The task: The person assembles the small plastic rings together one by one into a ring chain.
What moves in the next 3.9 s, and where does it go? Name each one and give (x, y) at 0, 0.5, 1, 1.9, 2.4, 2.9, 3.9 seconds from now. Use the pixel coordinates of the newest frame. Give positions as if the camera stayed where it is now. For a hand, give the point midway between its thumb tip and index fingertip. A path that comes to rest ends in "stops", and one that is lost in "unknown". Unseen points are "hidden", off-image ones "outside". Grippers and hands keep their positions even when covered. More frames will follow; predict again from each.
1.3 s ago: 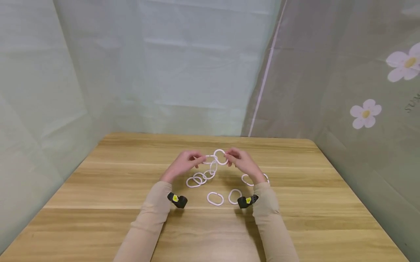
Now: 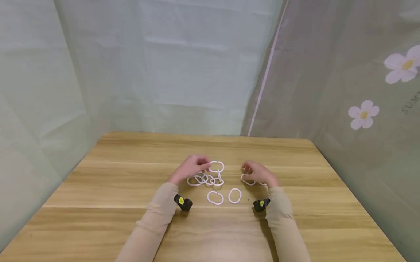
white plastic ring: (219, 175) (220, 176) (217, 178) (222, 180) (226, 183) (224, 181) hidden
white plastic ring: (217, 167) (216, 168) (217, 170) (223, 172) (226, 175) (226, 174) (217, 174)
white plastic ring: (248, 180) (249, 178) (250, 176) (232, 169) (231, 171) (232, 166) (223, 164)
left hand: (204, 167) (204, 167) (205, 169) (211, 172) (214, 173) (214, 172) (210, 165)
right hand: (235, 174) (237, 178) (239, 173) (224, 164) (222, 164) (225, 159) (219, 163)

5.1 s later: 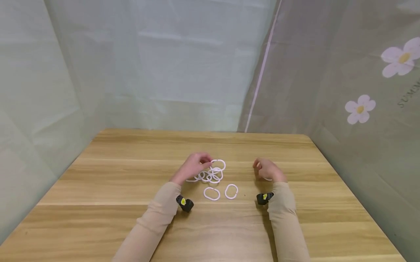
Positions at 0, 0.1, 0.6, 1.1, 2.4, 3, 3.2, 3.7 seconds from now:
white plastic ring: (266, 175) (265, 174) (258, 168) (233, 164) (225, 165) (229, 170) stops
right hand: (252, 172) (252, 171) (249, 160) (226, 154) (215, 157) (218, 163) (218, 164) (219, 166)

